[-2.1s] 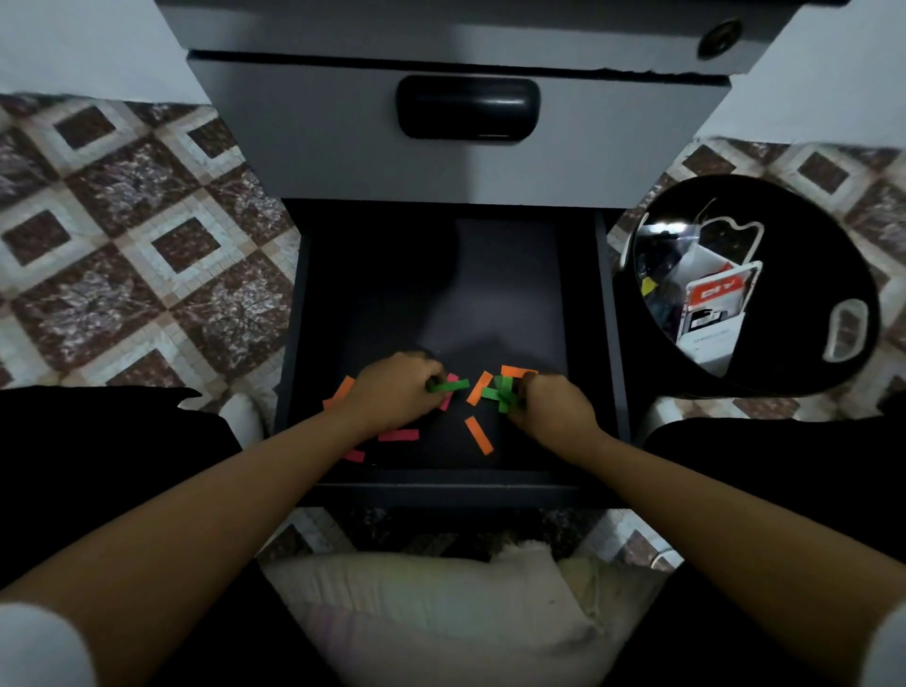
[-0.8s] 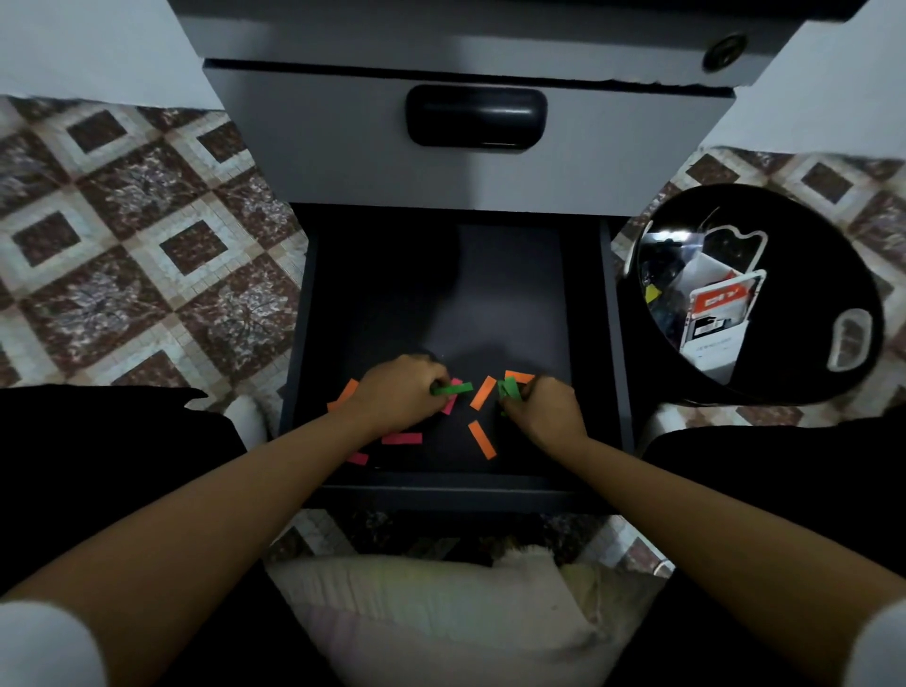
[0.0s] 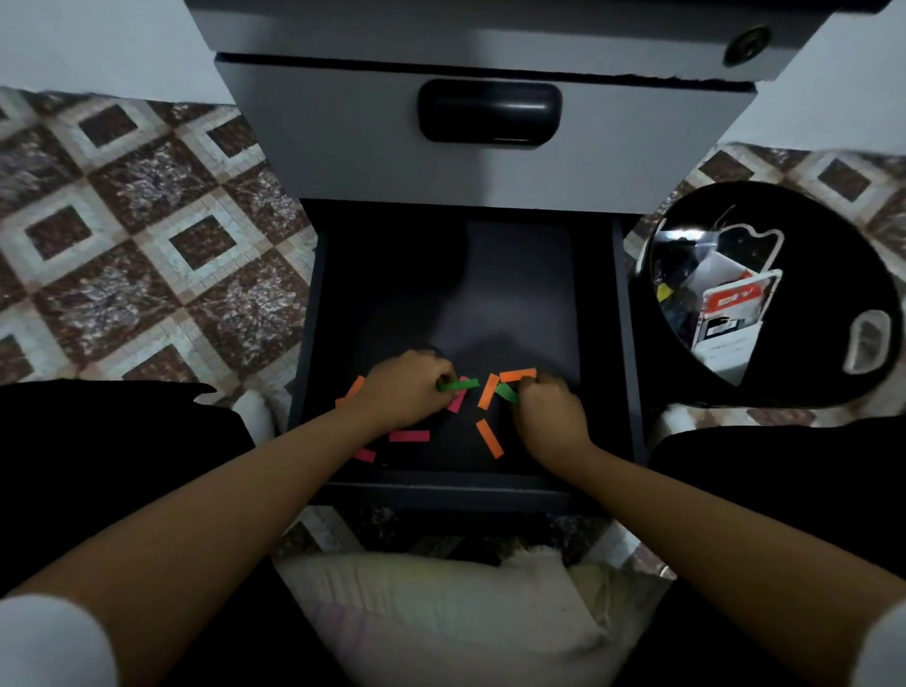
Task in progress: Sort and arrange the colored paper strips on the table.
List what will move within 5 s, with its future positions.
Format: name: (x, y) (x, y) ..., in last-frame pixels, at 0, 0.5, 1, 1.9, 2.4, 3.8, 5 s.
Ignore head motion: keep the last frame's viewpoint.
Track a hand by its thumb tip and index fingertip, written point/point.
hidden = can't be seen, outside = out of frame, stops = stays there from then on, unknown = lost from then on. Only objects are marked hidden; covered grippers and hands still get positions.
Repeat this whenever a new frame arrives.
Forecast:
green paper strips: (459, 385) (459, 386) (456, 375) (394, 0) outside outside outside
green paper strips: (507, 392) (503, 391) (502, 376) (485, 17) outside outside outside
left hand: (458, 386)/(455, 376) (459, 388)/(457, 376) (453, 378)/(454, 376) outside outside outside outside
right hand: (526, 400)/(523, 390) (515, 397)/(520, 381) (509, 380)/(512, 375) outside outside outside outside

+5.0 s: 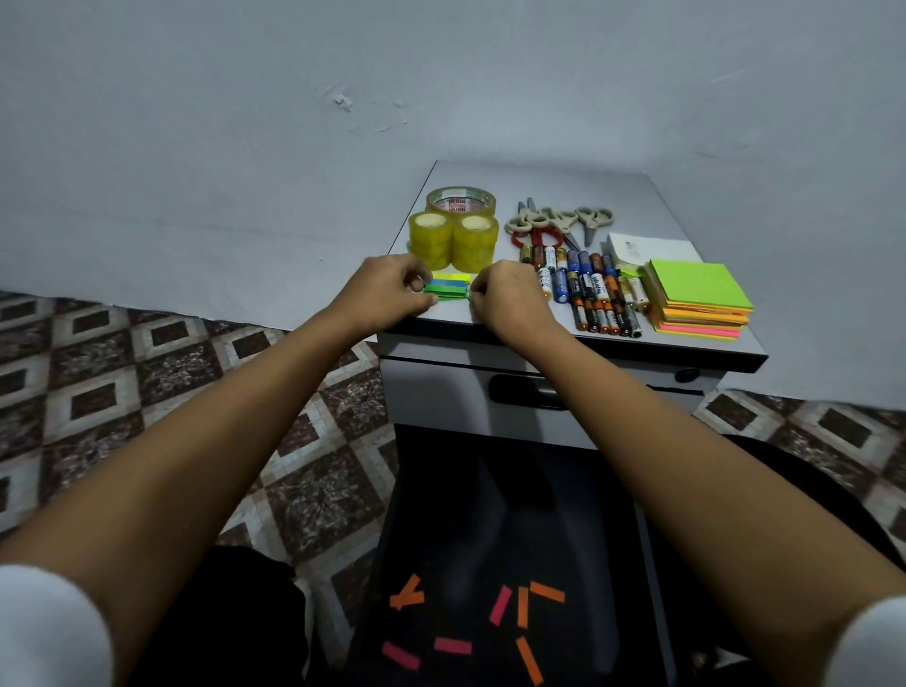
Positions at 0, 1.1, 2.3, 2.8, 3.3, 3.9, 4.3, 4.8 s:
orange paper strips: (408, 593) (408, 593) (408, 593) (408, 593) (435, 591) (467, 588) stops
orange paper strips: (546, 591) (546, 591) (546, 591) (539, 588) (528, 591) (532, 609) stops
left hand: (433, 296)/(430, 280) (422, 289)/(429, 283) (493, 581)/(494, 573) (492, 596)/(492, 587) (408, 598)/(409, 569) (454, 598)/(463, 586) (451, 603)/(455, 584) (461, 592)/(461, 568)
right hand: (481, 288)/(478, 295) (468, 287)/(473, 293) (544, 569)/(536, 562) (551, 590)/(549, 577) (527, 598)/(522, 581) (533, 608)/(522, 587) (538, 633)/(534, 610) (540, 614)/(517, 590)

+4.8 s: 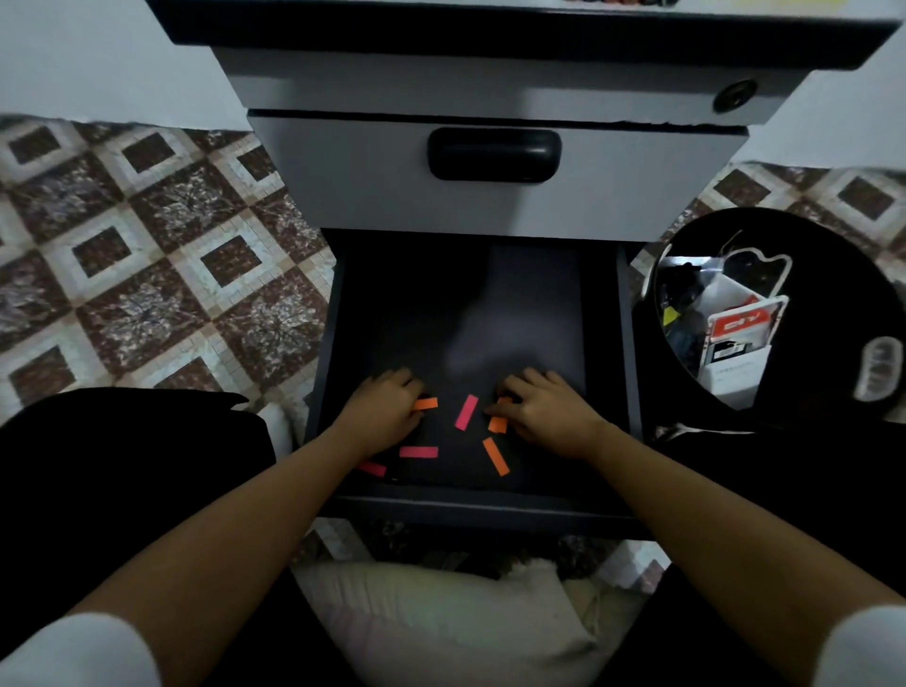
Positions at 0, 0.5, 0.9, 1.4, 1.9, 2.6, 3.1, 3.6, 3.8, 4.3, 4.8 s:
orange paper strips: (425, 404) (430, 404) (430, 400) (430, 398) (430, 398) (440, 385) (444, 245) outside outside outside outside
orange paper strips: (498, 419) (489, 423) (496, 416) (491, 446) (495, 440) (495, 401) (485, 248) outside outside outside outside
left hand: (424, 405)/(424, 383) (423, 402)/(420, 385) (427, 403)/(420, 385) (426, 400)/(419, 385) (427, 400)/(421, 384) (438, 387)/(431, 377) (448, 250)/(442, 241) outside outside outside outside
right hand: (507, 417)/(484, 397) (516, 435)/(520, 428) (498, 433)/(515, 415) (486, 451)/(499, 419) (492, 442)/(503, 417) (502, 419)/(514, 408) (499, 264)/(494, 248) outside outside outside outside

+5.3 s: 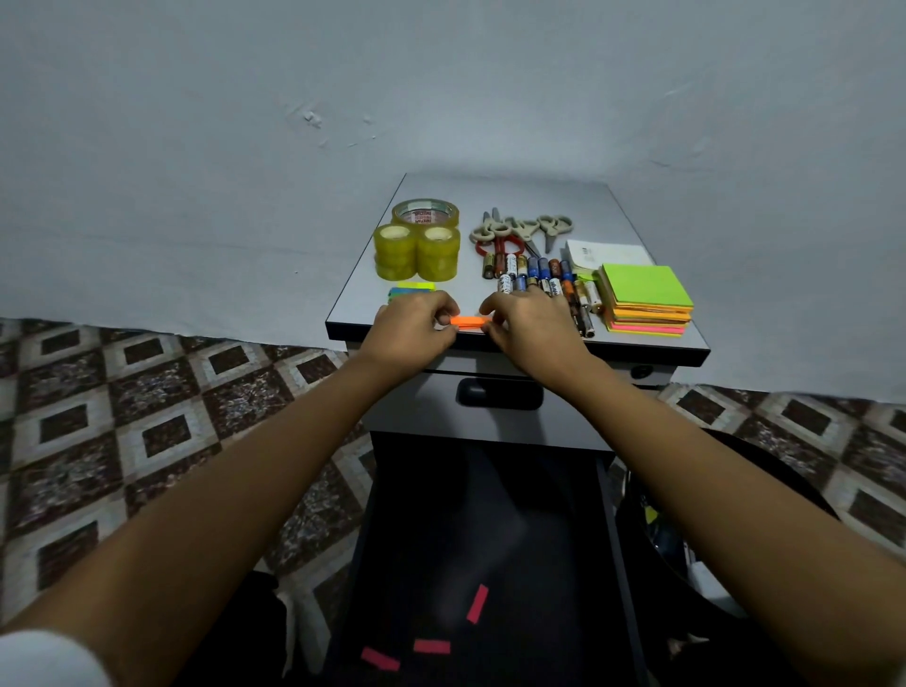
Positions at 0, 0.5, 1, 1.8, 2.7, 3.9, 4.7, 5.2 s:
orange paper strips: (469, 322) (440, 322) (406, 310) (413, 305) stops
orange paper strips: (471, 322) (443, 322) (408, 310) (413, 305) stops
pink paper strip: (432, 646) (432, 646) (432, 646) (432, 646) (432, 646) (440, 557) (426, 529) (427, 532)
pink paper strip: (477, 603) (477, 603) (477, 603) (477, 603) (477, 603) (455, 616) (424, 623) (405, 627)
pink paper strip: (379, 659) (379, 659) (379, 659) (379, 659) (379, 659) (379, 659) (374, 648) (402, 629)
left hand: (452, 323)/(456, 313) (425, 318)/(426, 311) (389, 310)/(394, 305) (396, 328)/(398, 311) (439, 612)/(444, 603) (433, 555)/(440, 550) (417, 528)/(418, 527) (421, 531)/(425, 529)
right hand: (484, 316)/(482, 298) (458, 316)/(456, 309) (429, 303)/(425, 305) (429, 318)/(432, 308) (482, 593)/(475, 584) (459, 626)/(464, 610) (381, 631)/(391, 608) (426, 621)/(423, 603)

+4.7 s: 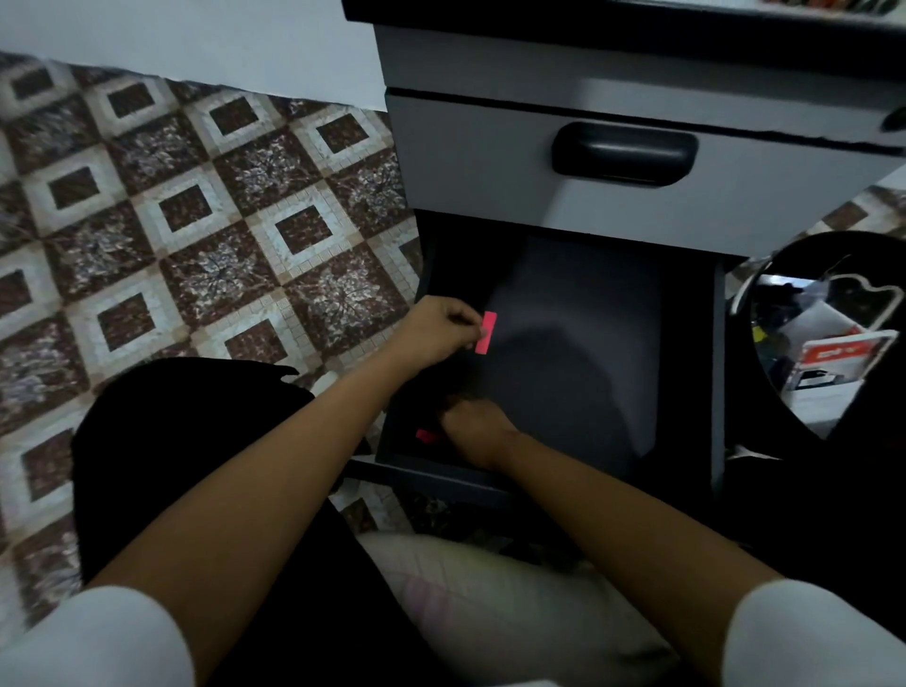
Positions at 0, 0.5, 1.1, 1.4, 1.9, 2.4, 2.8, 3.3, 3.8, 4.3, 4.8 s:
pink paper strip: (486, 333) (486, 336) (488, 344) (486, 338) (508, 304) outside outside outside outside outside outside
pink paper strip: (477, 419) (457, 420) (455, 420) (485, 417) (552, 321) (635, 40) outside outside outside outside outside
pink paper strip: (426, 436) (454, 423) (454, 422) (485, 417) (553, 322) (658, 20) outside outside hidden hidden hidden
left hand: (474, 332)/(475, 330) (479, 335)/(484, 332) (478, 341)/(486, 340) (480, 332)/(486, 336) (495, 308)/(500, 307) outside outside outside outside outside outside
right hand: (432, 422)/(441, 402) (479, 417)/(475, 400) (480, 429)/(493, 442) (508, 466)/(512, 435) (554, 328)/(553, 311) (638, 63)/(639, 31) outside outside outside outside outside

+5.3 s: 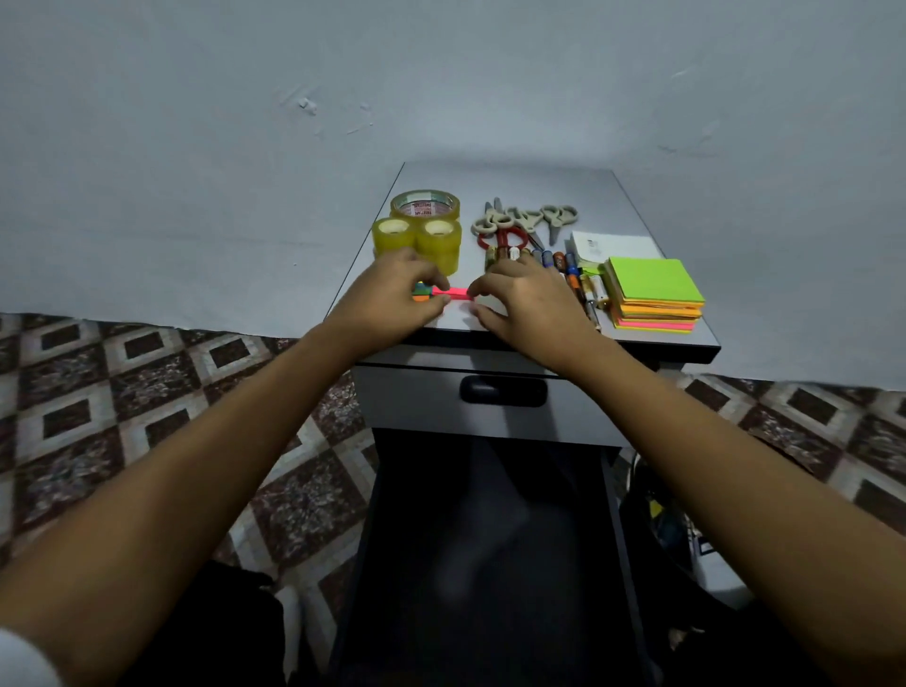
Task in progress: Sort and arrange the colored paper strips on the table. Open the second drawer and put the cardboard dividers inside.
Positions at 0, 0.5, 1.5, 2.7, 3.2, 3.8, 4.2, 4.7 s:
gray drawer with black handle and interior: (488, 561) (488, 561) (494, 562) (494, 463) stops
gray drawer with black handle: (503, 399) (503, 399) (503, 399) (503, 399) (503, 399) (504, 395) (503, 414) (504, 419)
left hand: (447, 291)/(447, 282) (476, 564)/(483, 545) (424, 641)/(448, 610) (450, 446)/(374, 447) (443, 422)/(457, 427) (466, 386)/(487, 401) (466, 405)/(486, 418) (447, 391)/(437, 386)
right hand: (471, 303)/(472, 287) (517, 555)/(511, 516) (549, 659)/(534, 621) (537, 454)/(603, 465) (555, 412)/(530, 420) (535, 386)/(517, 400) (538, 408)/(515, 421) (554, 390)/(557, 392)

